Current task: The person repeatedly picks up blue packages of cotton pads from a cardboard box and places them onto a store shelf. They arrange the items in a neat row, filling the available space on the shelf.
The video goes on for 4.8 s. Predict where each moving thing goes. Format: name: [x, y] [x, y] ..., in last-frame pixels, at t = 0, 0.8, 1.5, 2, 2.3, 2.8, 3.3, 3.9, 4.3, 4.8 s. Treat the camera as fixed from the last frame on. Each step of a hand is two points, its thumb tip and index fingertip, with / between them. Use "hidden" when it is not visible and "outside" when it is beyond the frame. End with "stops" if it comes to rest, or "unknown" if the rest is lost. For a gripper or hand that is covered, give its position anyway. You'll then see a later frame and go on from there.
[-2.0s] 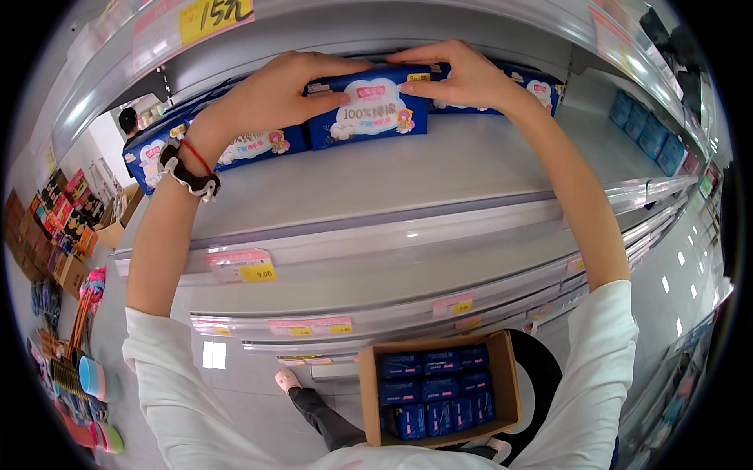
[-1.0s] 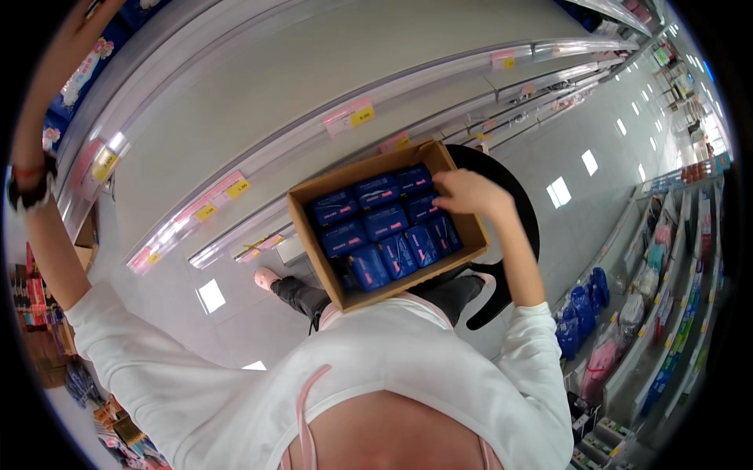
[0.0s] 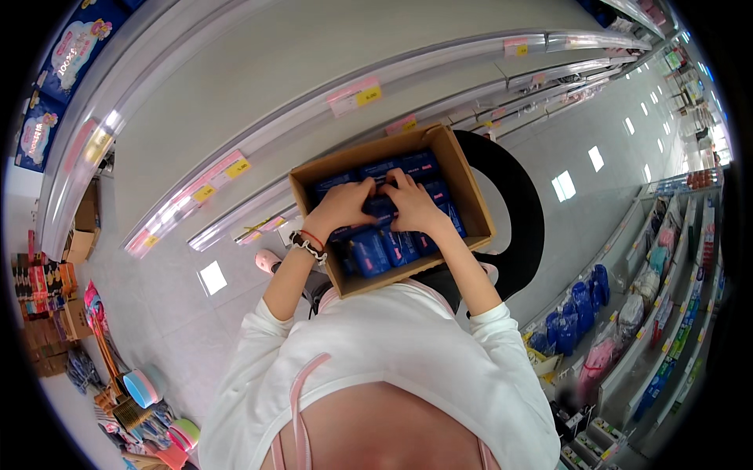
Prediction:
blue cotton pad package: [379, 209] [387, 202] [395, 191] [411, 164] [401, 163] [394, 172] [306, 92] outside outside outside
left hand: [375, 222]/[369, 195] [373, 220]/[372, 190] [380, 208]/[381, 174] [393, 194]/[379, 152] [373, 163]/[363, 145] [353, 155]/[360, 146] [324, 141]/[299, 40] unknown
right hand: [399, 224]/[384, 195] [390, 218]/[383, 189] [397, 208]/[392, 181] [446, 152]/[442, 139] [440, 148]/[438, 129] [428, 162]/[420, 139] [469, 146]/[484, 47] outside outside outside

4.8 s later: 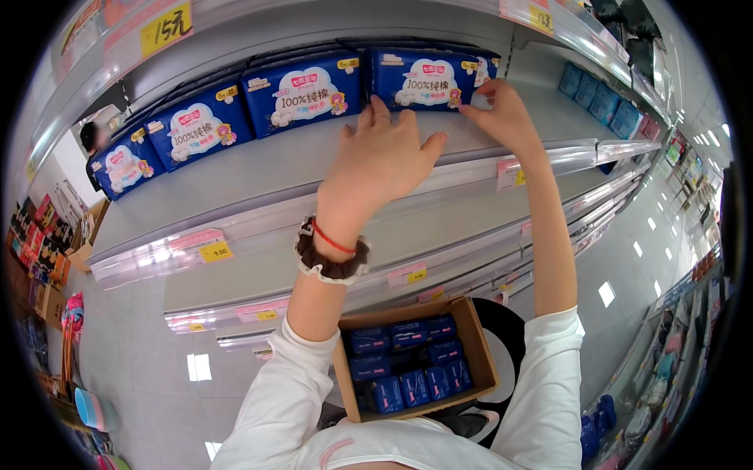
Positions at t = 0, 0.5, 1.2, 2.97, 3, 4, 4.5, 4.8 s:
left hand: [435, 140]/[400, 124] [407, 146]/[409, 132] [430, 139]/[400, 127] [410, 338]/[407, 339] [410, 339]/[406, 341] [413, 356]/[407, 347] [406, 360]/[407, 352] [401, 362]/[401, 354]
right hand: [460, 107]/[480, 86] [448, 123]/[462, 77] [448, 113]/[458, 79] [415, 345]/[416, 330] [415, 346]/[416, 333] [415, 381]/[413, 367] [400, 388]/[392, 371] [395, 387]/[395, 375]

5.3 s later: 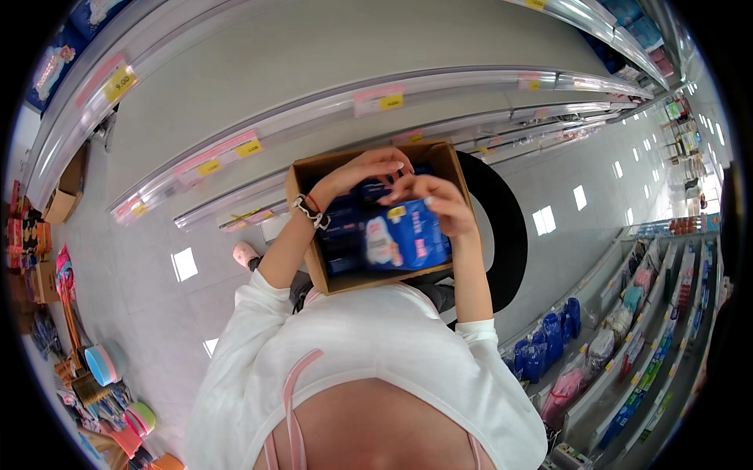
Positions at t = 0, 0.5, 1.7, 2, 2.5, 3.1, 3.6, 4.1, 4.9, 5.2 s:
blue cotton pad package: [406, 236] [432, 226] outside outside outside outside outside outside outside outside
left hand: [402, 169]/[410, 176] [393, 228]/[416, 191] outside outside outside outside outside outside outside outside
right hand: [429, 205]/[428, 208] [500, 186]/[484, 182] outside outside outside outside outside outside outside outside

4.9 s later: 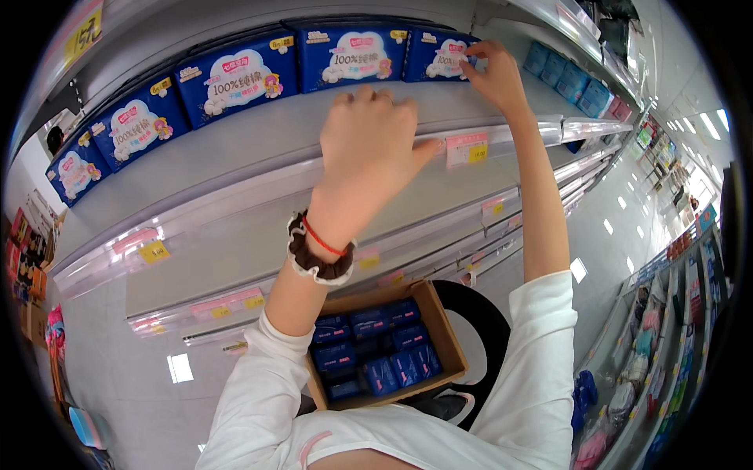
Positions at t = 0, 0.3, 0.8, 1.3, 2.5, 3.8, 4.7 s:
blue cotton pad package: [380, 376] [380, 376] [380, 376] [383, 375] [414, 317] [379, 359] [116, 169]
left hand: [424, 147]/[397, 121] [433, 129]/[429, 89] [370, 364]/[373, 347] [361, 379]/[384, 355] [376, 322]/[346, 268] [371, 378]/[307, 328] [95, 180]/[92, 139]
right hand: [464, 59]/[469, 51] [498, 72]/[505, 62] [400, 353]/[400, 344] [405, 347]/[405, 341] [456, 327]/[471, 278] [428, 341]/[436, 298] [369, 129]/[361, 114]

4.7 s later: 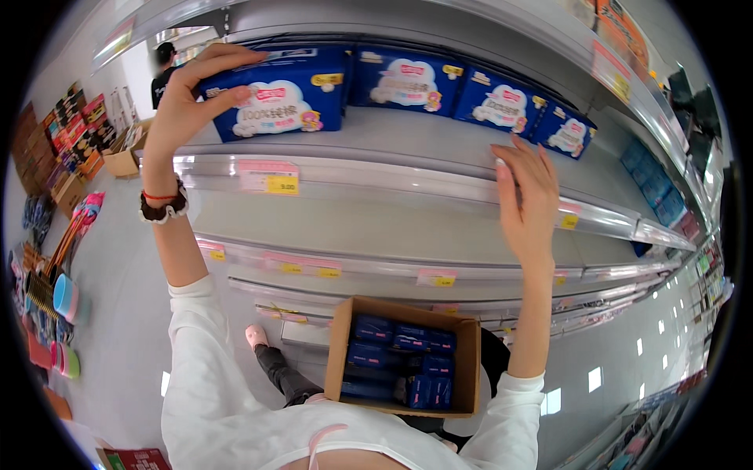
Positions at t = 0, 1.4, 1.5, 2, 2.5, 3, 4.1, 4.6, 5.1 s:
blue cotton pad package: [277, 98] [189, 101] stops
blue cotton pad package: [420, 391] [420, 391] [420, 391] [420, 391] [426, 388] [419, 389] [423, 366] [424, 329] [416, 105]
left hand: [245, 96]/[259, 61] [174, 120]/[185, 87] [220, 200]/[230, 179] [408, 355]/[411, 348] [401, 383]/[435, 376] [404, 378]/[427, 376] [432, 332]/[433, 326] [391, 361]/[396, 294] [359, 119]/[342, 47]
right hand: [503, 170]/[500, 155] [503, 178]/[507, 158] [513, 211]/[516, 189] [441, 345]/[442, 339] [435, 344]/[436, 342] [436, 342]/[437, 342] [433, 358]/[441, 328] [449, 349]/[478, 309] [453, 153]/[484, 105]

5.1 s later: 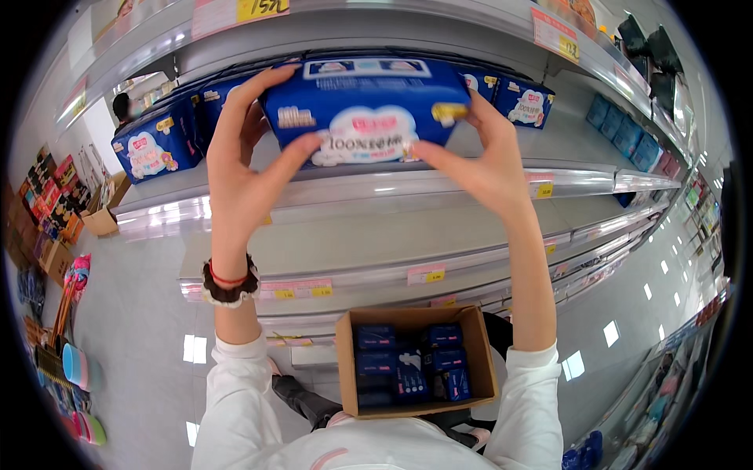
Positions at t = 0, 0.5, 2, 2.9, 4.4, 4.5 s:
blue cotton pad package: [365, 115] [355, 120] [233, 124] [238, 123] hidden hidden
left hand: [314, 140]/[284, 73] [285, 129]/[294, 76] [376, 121]/[322, 94] [386, 147]/[365, 140] [413, 376]/[410, 355] [413, 375]/[415, 355]
right hand: [413, 153]/[435, 99] [412, 140]/[429, 113] [398, 189]/[399, 146] [409, 174]/[406, 129] [441, 345]/[440, 342] [442, 343]/[440, 341]

